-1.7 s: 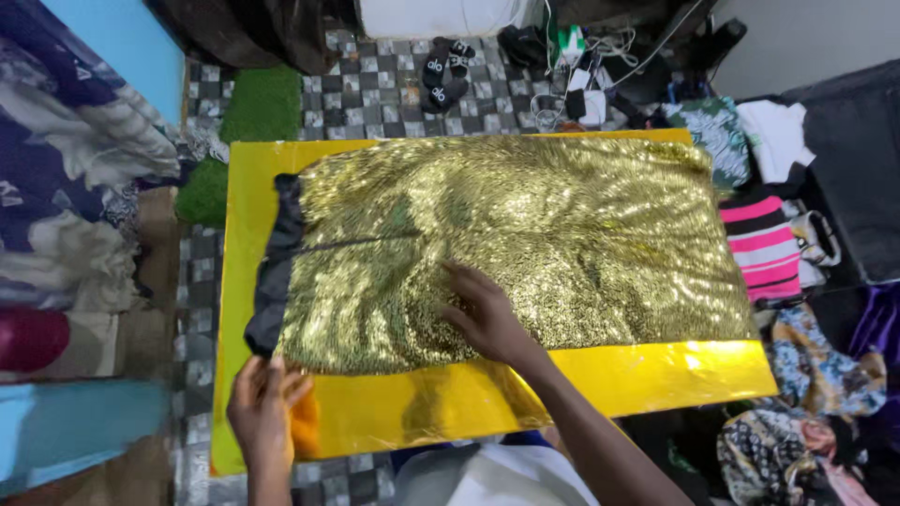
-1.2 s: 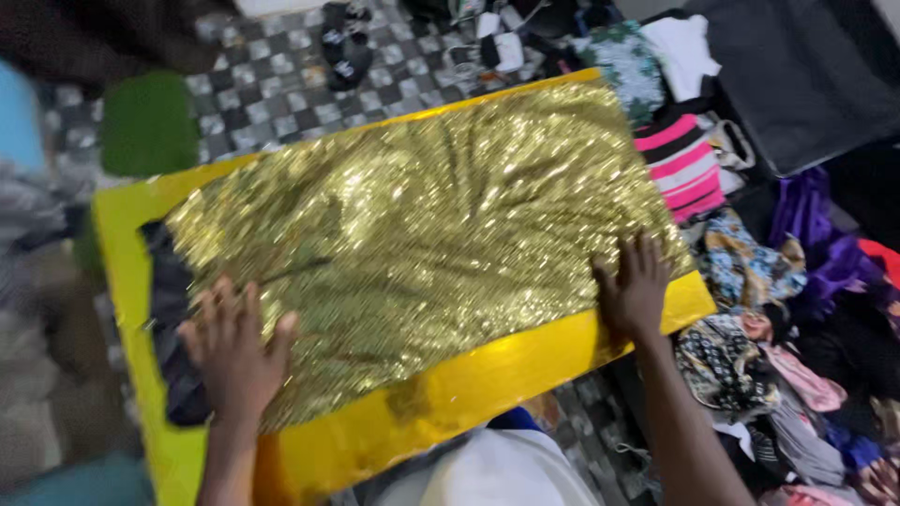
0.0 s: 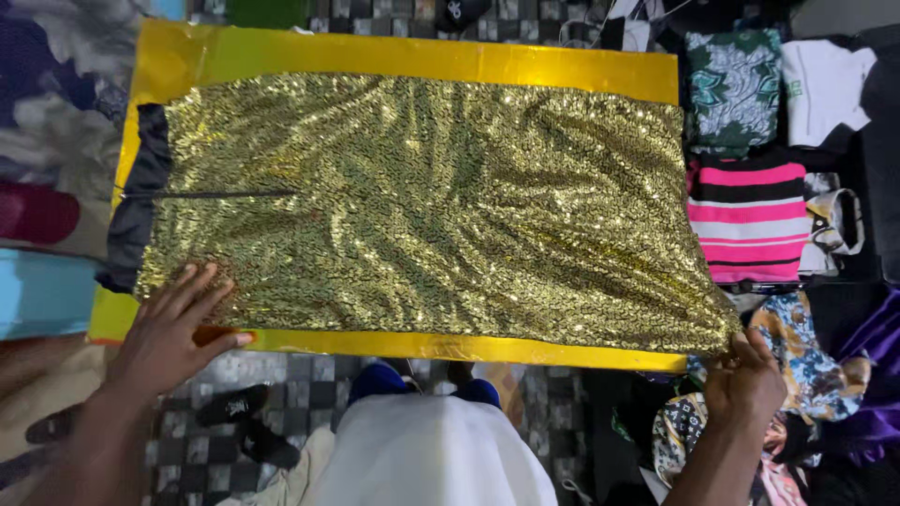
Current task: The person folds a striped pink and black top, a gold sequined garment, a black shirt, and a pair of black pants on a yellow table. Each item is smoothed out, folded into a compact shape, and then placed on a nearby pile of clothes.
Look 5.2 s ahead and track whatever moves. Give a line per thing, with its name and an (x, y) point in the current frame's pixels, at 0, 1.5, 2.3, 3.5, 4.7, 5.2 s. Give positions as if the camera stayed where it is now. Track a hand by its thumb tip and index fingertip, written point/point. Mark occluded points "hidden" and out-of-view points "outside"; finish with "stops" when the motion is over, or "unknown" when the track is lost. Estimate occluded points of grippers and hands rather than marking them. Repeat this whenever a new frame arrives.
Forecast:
gold sequined skirt: (422, 218) (461, 151) (407, 183) (436, 184) (449, 137) (466, 173)
left hand: (242, 337)/(227, 278) (218, 43)/(228, 26) (329, 98)/(330, 83) (197, 141)/(187, 149) (374, 70)/outside (460, 152)/(448, 130)
right hand: (739, 342)/(751, 327) (807, 215)/(822, 197) (591, 156)/(596, 143) (303, 132)/(325, 86) (583, 165)/(595, 158) (587, 168)/(588, 155)

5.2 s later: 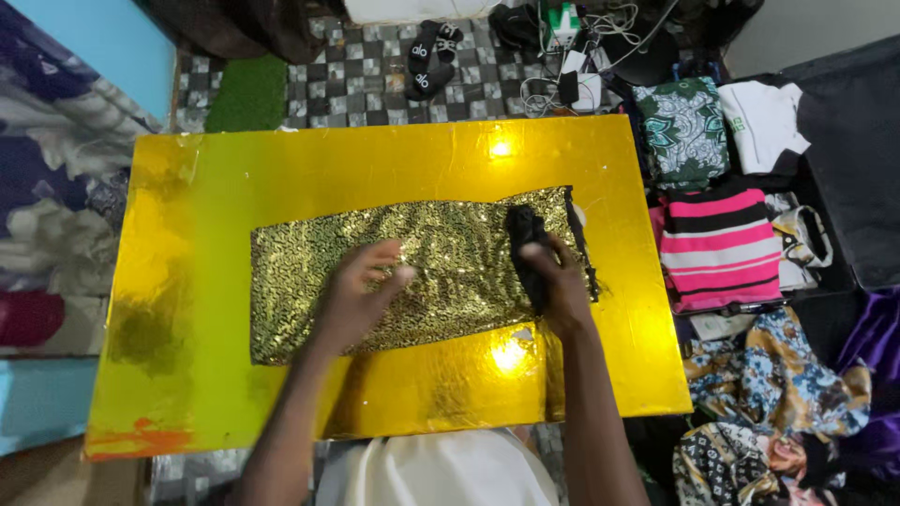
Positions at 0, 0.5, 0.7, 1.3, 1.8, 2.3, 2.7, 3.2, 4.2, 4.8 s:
gold sequined skirt: (422, 274) (470, 256) (467, 259) (460, 288) (458, 285) (345, 270) (419, 268) (473, 301) (458, 347) (649, 426)
left hand: (406, 273)/(395, 244) (348, 277)/(321, 244) (338, 277)/(321, 240) (384, 292)/(360, 251) (349, 308)/(335, 294) (248, 281)/(264, 231) (460, 271)/(427, 222) (478, 290)/(465, 263) (422, 335)/(423, 308) (563, 340)/(612, 366)
right hand: (536, 250)/(536, 233) (603, 247)/(616, 222) (606, 250)/(622, 222) (536, 248)/(552, 219) (430, 283)/(456, 239) (488, 268)/(491, 245) (541, 256)/(503, 246) (540, 291)/(562, 258) (505, 353)/(543, 331) (747, 504)/(723, 453)

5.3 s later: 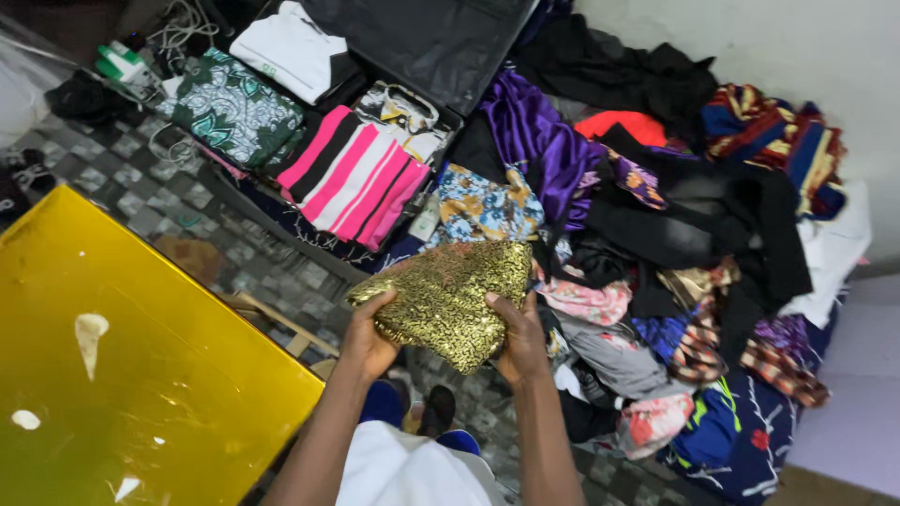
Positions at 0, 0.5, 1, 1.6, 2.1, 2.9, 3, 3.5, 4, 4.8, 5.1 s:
gold sequined skirt: (447, 299) (411, 141) (409, 122) (402, 124) (404, 139) (404, 129) (400, 133) (398, 132) (378, 129) stops
left hand: (383, 290)/(399, 282) (365, 122)/(370, 114) (369, 100)/(363, 72) (389, 85)/(393, 74) (400, 92)/(392, 71) (373, 118)/(381, 90) (362, 121)/(376, 94) (361, 124)/(371, 88) (377, 127)/(368, 107) (628, 267)/(621, 253) (618, 273)/(620, 261)
right hand: (492, 299)/(505, 269) (437, 117)/(452, 108) (434, 135)/(438, 125) (407, 94)/(414, 83) (418, 97)/(430, 96) (399, 133)/(411, 103) (402, 140)/(412, 108) (396, 142)/(412, 102) (474, 200)/(488, 195) (671, 310)/(662, 308) (700, 336)/(697, 332)

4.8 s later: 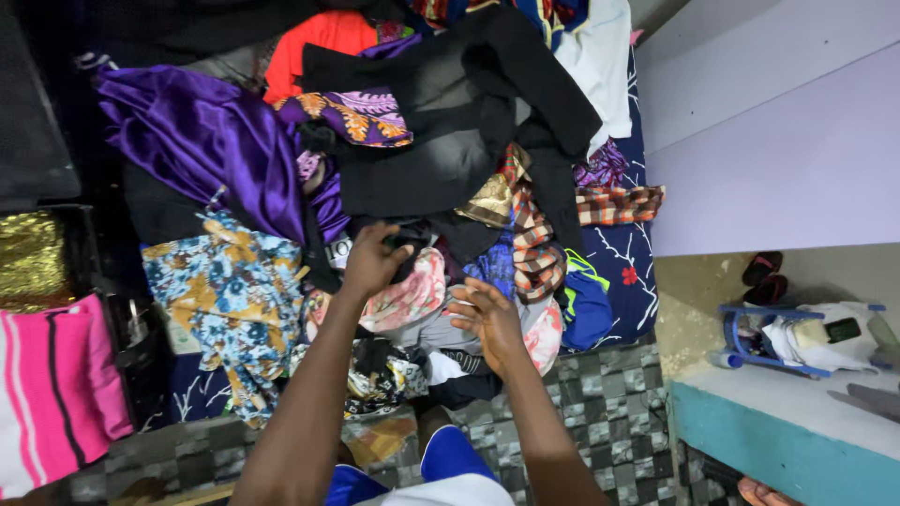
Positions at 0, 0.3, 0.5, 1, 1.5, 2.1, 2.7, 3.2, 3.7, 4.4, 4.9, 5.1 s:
black pants: (464, 236) (464, 236) (464, 236) (464, 236) (464, 236) (464, 236) (464, 236) (464, 236) (464, 236) (464, 236) (472, 252) (496, 301)
black satin and red clothing: (401, 236) (408, 231) (420, 240) (402, 292) (547, 287) (357, 476) (652, 202) (546, 166) stops
blue patterned cloth: (492, 267) (492, 267) (492, 267) (492, 267) (492, 267) (492, 267) (492, 267) (492, 267) (489, 257) (342, 266) (341, 279) (341, 279)
left hand: (407, 252)/(392, 234) (411, 246)/(405, 229) (426, 280)/(413, 256) (424, 428)/(429, 408) (324, 496)/(348, 457) outside (345, 437)/(345, 406) (408, 339)/(395, 327) (371, 352)/(351, 334) (313, 238)/(318, 216) (407, 310)/(404, 302) (437, 327)/(477, 318)
right hand: (472, 291)/(467, 281) (526, 264)/(523, 255) (514, 241)/(516, 236) (436, 326)/(434, 315) (666, 338)/(638, 324) outside (813, 204)/(834, 199) (456, 314)/(454, 298) (491, 250)/(502, 237) (464, 303)/(462, 307) (488, 249)/(492, 243) (533, 368)/(532, 353)

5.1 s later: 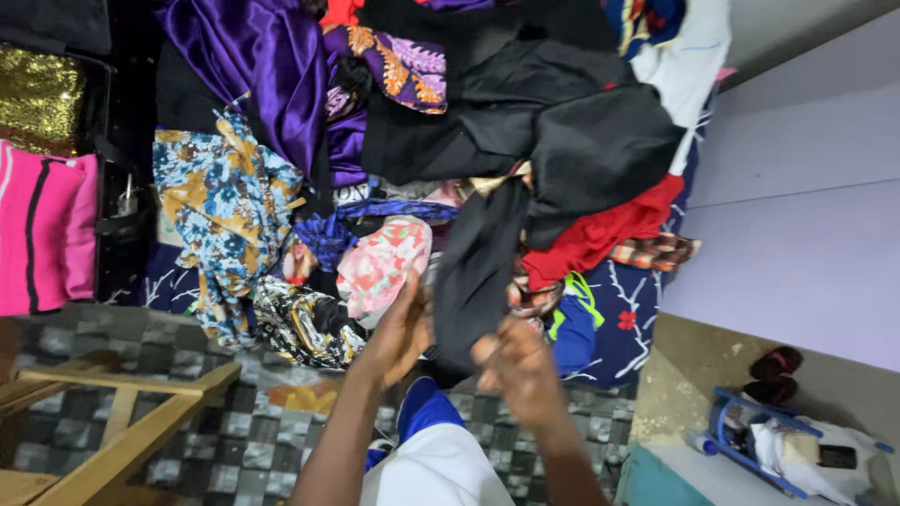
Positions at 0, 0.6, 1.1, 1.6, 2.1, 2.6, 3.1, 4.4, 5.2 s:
black pants: (475, 274) (403, 498) outside outside outside outside outside outside outside
left hand: (411, 279)/(454, 289) outside outside outside outside outside outside outside outside
right hand: (489, 350)/(494, 338) (434, 347)/(417, 341) outside outside outside outside outside outside outside

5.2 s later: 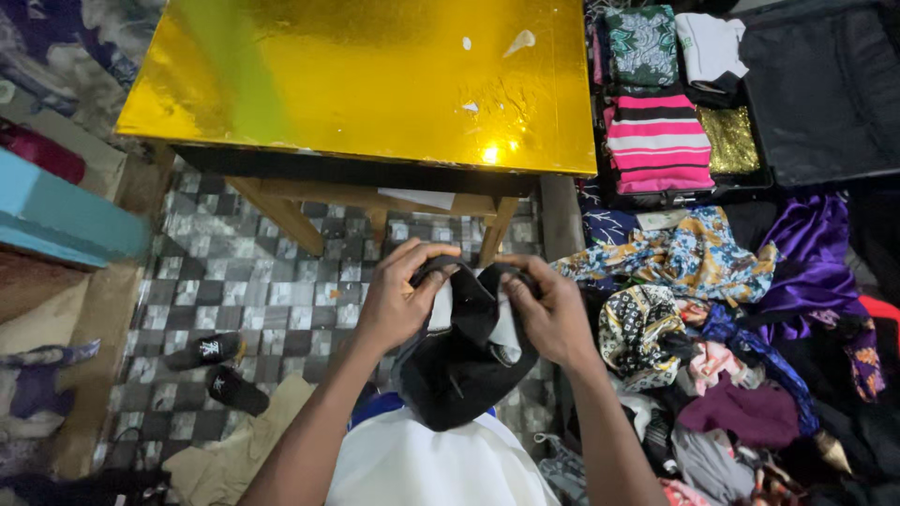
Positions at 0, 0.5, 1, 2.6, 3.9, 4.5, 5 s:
black pants: (464, 351) (418, 344) (392, 274) outside (352, 65) (380, 4) (347, 37)
left hand: (452, 273)/(459, 250) (410, 280)/(435, 250) (375, 204)/(367, 191) outside (414, 24)/(397, 20) (463, 51)/(460, 51) (454, 74)/(446, 70)
right hand: (503, 281)/(497, 264) (451, 273)/(451, 258) (427, 318)/(447, 284) outside (625, 80)/(646, 92) (647, 40)/(645, 46) (628, 119)/(628, 120)

